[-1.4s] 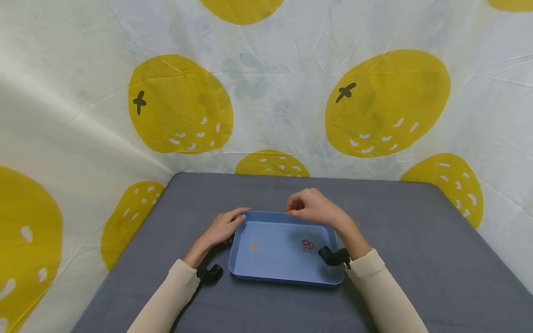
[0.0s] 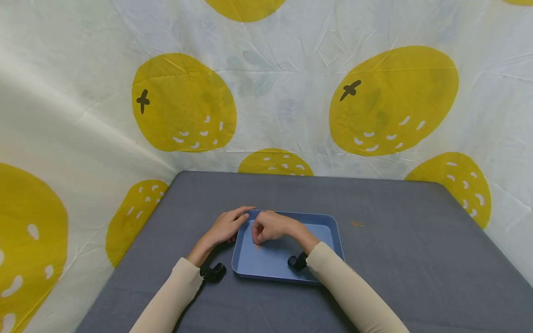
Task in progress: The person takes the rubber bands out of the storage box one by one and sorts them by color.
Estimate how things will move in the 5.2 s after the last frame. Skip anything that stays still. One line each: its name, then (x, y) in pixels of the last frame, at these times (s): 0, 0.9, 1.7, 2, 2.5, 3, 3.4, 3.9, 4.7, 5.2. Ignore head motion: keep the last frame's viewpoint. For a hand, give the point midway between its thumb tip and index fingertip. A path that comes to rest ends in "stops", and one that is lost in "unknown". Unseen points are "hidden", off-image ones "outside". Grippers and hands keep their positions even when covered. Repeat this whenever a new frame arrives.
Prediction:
orange rubber band: (257, 245) (259, 239) (273, 228) (282, 226) (298, 223) (308, 219) (312, 218) stops
right hand: (261, 244) (263, 235) (277, 228) (286, 226) (303, 223) (313, 221) (318, 219) stops

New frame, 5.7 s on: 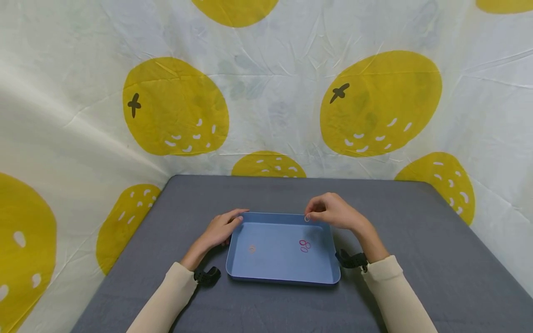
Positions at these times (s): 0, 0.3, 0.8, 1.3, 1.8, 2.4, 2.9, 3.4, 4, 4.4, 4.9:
orange rubber band: (307, 218) (306, 219) (303, 221) (301, 222) (306, 223) (327, 216) (351, 218) (362, 222) stops
right hand: (312, 220) (311, 220) (308, 222) (306, 224) (312, 222) (332, 216) (358, 217) (370, 224) (372, 224) (363, 209) (342, 204)

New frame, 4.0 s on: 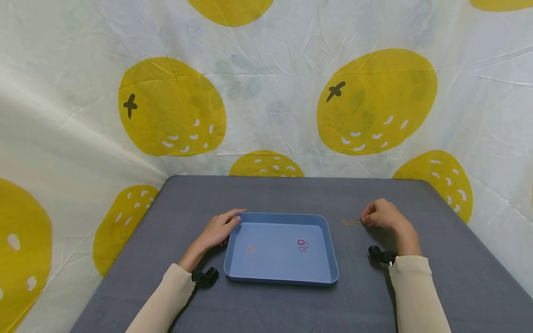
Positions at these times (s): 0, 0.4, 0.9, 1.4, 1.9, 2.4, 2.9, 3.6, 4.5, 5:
orange rubber band: (251, 248) (251, 248) (251, 248) (251, 248) (251, 248) (251, 248) (251, 247) (250, 249) (254, 241) (271, 233)
right hand: (370, 222) (361, 207) (339, 202) (302, 213) (268, 226) (254, 245) (255, 247) (255, 251) (260, 240) (276, 234)

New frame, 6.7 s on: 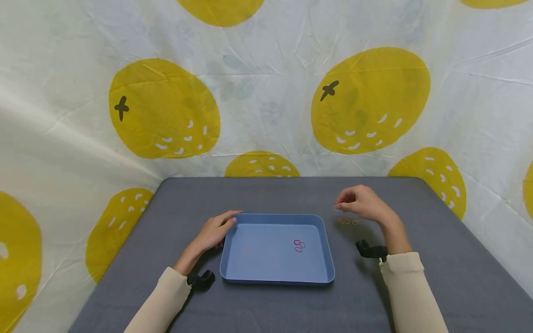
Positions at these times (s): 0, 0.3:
orange rubber band: (336, 208) (350, 212)
right hand: (343, 209) (356, 212)

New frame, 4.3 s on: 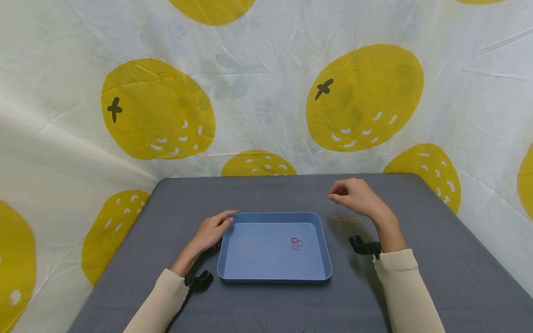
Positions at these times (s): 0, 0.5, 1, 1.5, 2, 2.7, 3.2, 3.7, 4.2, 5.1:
right hand: (335, 199) (334, 199) (333, 201) (331, 204) (330, 206) (328, 208) (328, 208) (329, 209) (316, 214) (255, 237)

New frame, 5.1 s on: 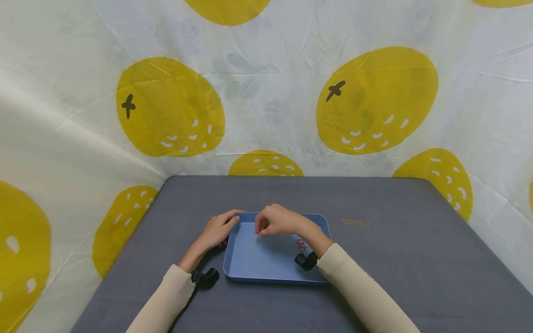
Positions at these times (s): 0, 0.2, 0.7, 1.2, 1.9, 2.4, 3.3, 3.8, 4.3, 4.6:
orange rubber band: (250, 248) (250, 248) (251, 248) (251, 248) (273, 228) (304, 218) (358, 211) (373, 220) stops
right hand: (263, 237) (255, 243) (254, 250) (256, 248) (279, 229) (309, 218) (365, 210) (379, 218) (382, 224) (382, 224)

